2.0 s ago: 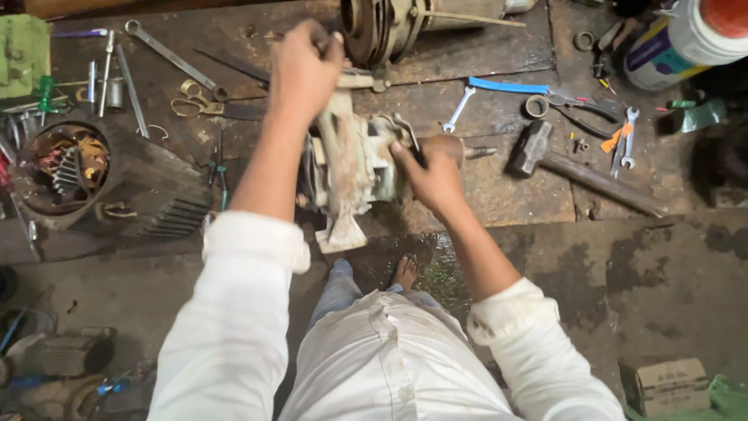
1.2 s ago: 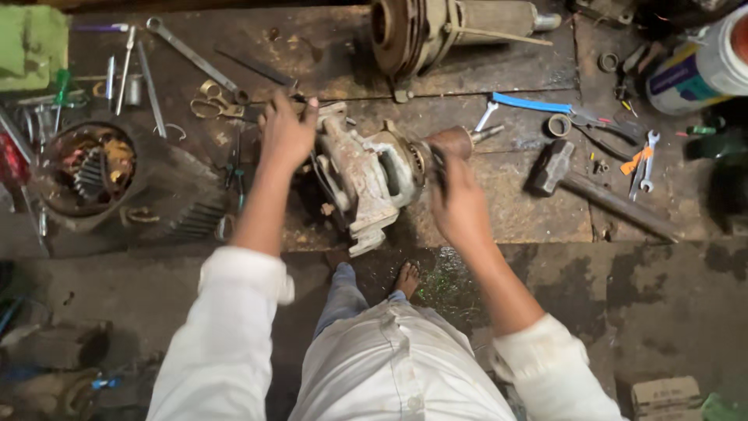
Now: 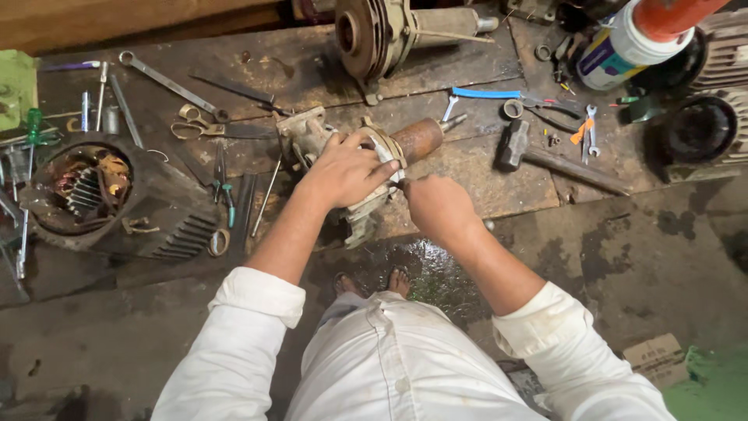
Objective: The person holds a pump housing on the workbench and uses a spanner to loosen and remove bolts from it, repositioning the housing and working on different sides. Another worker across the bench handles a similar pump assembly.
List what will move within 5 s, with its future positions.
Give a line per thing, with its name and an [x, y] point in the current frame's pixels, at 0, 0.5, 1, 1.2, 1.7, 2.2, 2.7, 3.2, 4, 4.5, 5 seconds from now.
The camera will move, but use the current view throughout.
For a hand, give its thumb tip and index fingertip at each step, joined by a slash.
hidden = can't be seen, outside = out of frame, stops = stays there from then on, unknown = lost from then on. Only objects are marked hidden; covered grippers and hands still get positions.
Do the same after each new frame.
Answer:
long dark ring spanner: [442, 203] [439, 218] [446, 227] [414, 238] [400, 226] [432, 216] [416, 215] [386, 221] [407, 218] [434, 198] [397, 220]
left hand: [393, 166]/[383, 165] [402, 174]/[385, 176] [404, 181]/[382, 184] [404, 180]/[386, 179] [391, 176]/[379, 174] [388, 176]/[379, 174] [380, 173]/[371, 173] [381, 172]/[374, 168] [386, 170]/[379, 165] [387, 171]/[376, 174] [386, 170]/[375, 169]
right hand: [418, 197]/[413, 197] [420, 211]/[417, 203] [591, 180]/[638, 148] [415, 241]/[454, 207] [393, 212]/[397, 205] [425, 207]/[426, 191] [403, 215]/[398, 205] [379, 218]/[390, 202] [396, 214]/[400, 206] [403, 193]/[420, 204] [384, 213]/[396, 202]

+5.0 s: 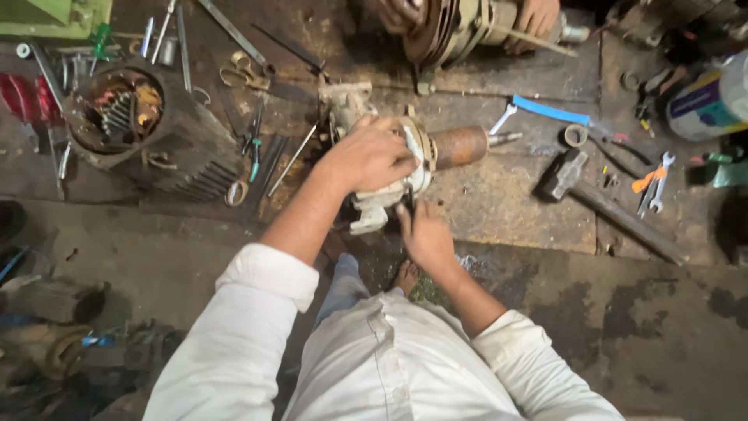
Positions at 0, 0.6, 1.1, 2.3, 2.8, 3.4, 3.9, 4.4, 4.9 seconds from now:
long dark ring spanner: [414, 220] [446, 222] [421, 229] [420, 222] [434, 222] [441, 228] [431, 217] [462, 216] [414, 224]
right hand: [403, 209]/[419, 201] [425, 207]/[423, 197] [409, 218]/[423, 212] [407, 218]/[423, 208] [428, 207]/[435, 200] [419, 208]/[430, 209] [420, 207]/[428, 198] [427, 195]/[436, 204] [405, 210]/[418, 205]

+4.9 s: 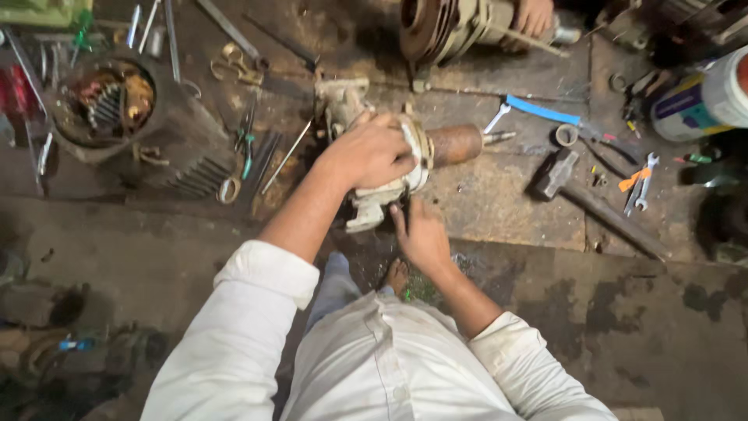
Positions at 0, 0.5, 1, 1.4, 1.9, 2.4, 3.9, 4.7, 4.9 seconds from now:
long dark ring spanner: [408, 222] [450, 221] [409, 220] [427, 219] [441, 231] [423, 213] [458, 212] stops
left hand: [412, 166]/[401, 160] [410, 167]/[405, 162] [411, 164]/[405, 157] [410, 165]/[403, 161] [411, 167]/[404, 164] [406, 167]/[399, 159] [410, 175]/[406, 145] [405, 175]/[399, 154] [402, 179]/[397, 156]
right hand: [399, 208]/[411, 203] [424, 204]/[423, 202] [392, 214]/[411, 203] [418, 216]/[425, 191] [419, 213]/[425, 190] [416, 200]/[420, 197] [459, 196]/[459, 193] stops

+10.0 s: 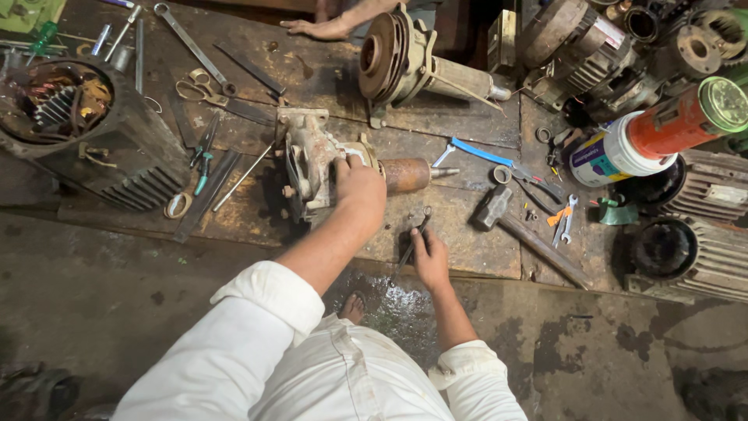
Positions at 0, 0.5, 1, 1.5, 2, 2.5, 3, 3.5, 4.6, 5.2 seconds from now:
long dark ring spanner: [414, 241] [413, 244] [412, 250] [481, 235] [554, 258] [373, 261] [367, 253] [361, 262] [371, 253] [347, 262]
left hand: [366, 203]/[365, 189] [367, 197]/[366, 187] [372, 189]/[365, 174] [414, 232]/[414, 195] [354, 172]/[343, 155] [360, 171]/[348, 154] [361, 171]/[351, 155] [363, 172]/[355, 153] [364, 183]/[357, 150] [354, 191]/[356, 169]
right hand: [412, 227]/[412, 228] [412, 227]/[411, 228] [416, 233]/[411, 236] [473, 220]/[466, 228] [552, 227]/[568, 225] [370, 262]/[371, 242] [363, 253]/[364, 235] [359, 257]/[363, 230] [361, 267]/[360, 233] [342, 263]/[349, 241]

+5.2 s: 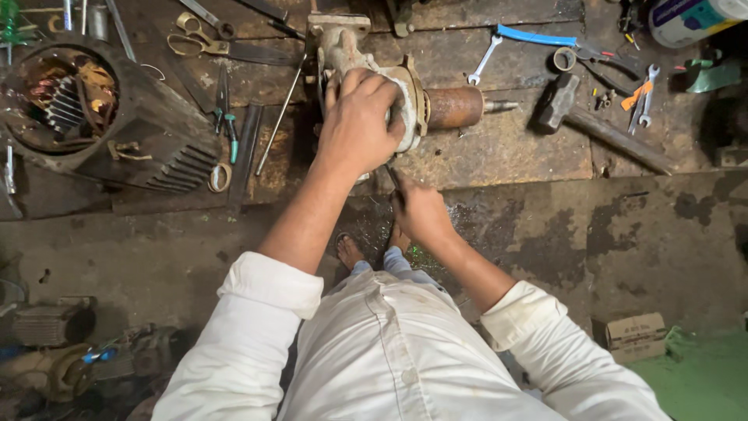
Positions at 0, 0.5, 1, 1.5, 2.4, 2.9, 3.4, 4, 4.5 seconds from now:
long dark ring spanner: [401, 196] [399, 204] [399, 203] [387, 207] [372, 197] [396, 194] [392, 196] [365, 204] [390, 196]
left hand: [399, 122]/[396, 94] [388, 117]/[373, 72] [384, 111]/[369, 67] [386, 112]/[368, 66] [380, 75]/[361, 51] [388, 76]/[371, 54] [385, 91]/[369, 51] [370, 91]/[364, 60] [371, 67]/[362, 48]
right hand: [396, 198]/[397, 174] [398, 215]/[403, 215] [406, 197]/[432, 176] [378, 217]/[401, 206] [366, 198]/[373, 194] [392, 206]/[399, 187] [388, 203]/[398, 187] [347, 208]/[356, 210] [388, 212]/[395, 194]

